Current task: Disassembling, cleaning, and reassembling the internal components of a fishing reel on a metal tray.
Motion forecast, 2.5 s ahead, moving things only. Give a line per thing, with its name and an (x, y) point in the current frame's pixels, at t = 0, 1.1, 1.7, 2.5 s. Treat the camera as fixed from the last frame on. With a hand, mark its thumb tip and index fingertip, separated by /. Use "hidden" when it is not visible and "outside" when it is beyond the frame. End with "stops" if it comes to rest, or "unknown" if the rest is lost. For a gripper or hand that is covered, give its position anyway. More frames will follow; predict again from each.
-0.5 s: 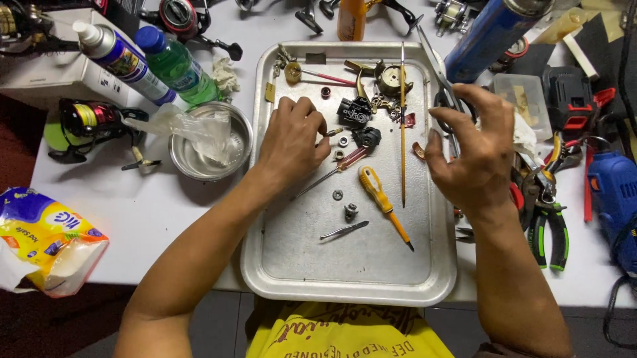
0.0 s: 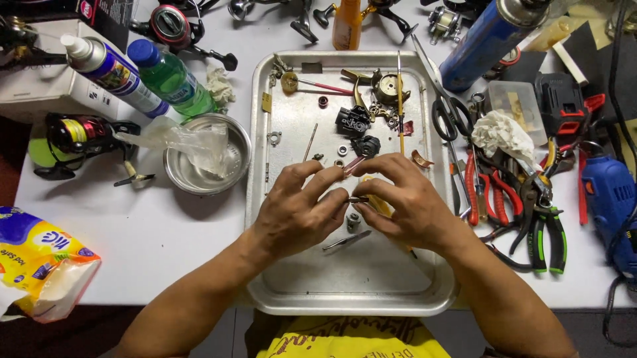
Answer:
small brass pinion shaft: (357, 200) (312, 178) (312, 177) (331, 178)
small silver ball bearing: (338, 163) (338, 163) (338, 163) (355, 185)
left hand: (343, 197)/(341, 196) (304, 180)/(295, 175) (305, 183)/(298, 174) (328, 188)/(329, 172)
right hand: (354, 205)/(351, 193) (333, 151)/(332, 141) (349, 171)/(350, 160) (358, 188)/(350, 184)

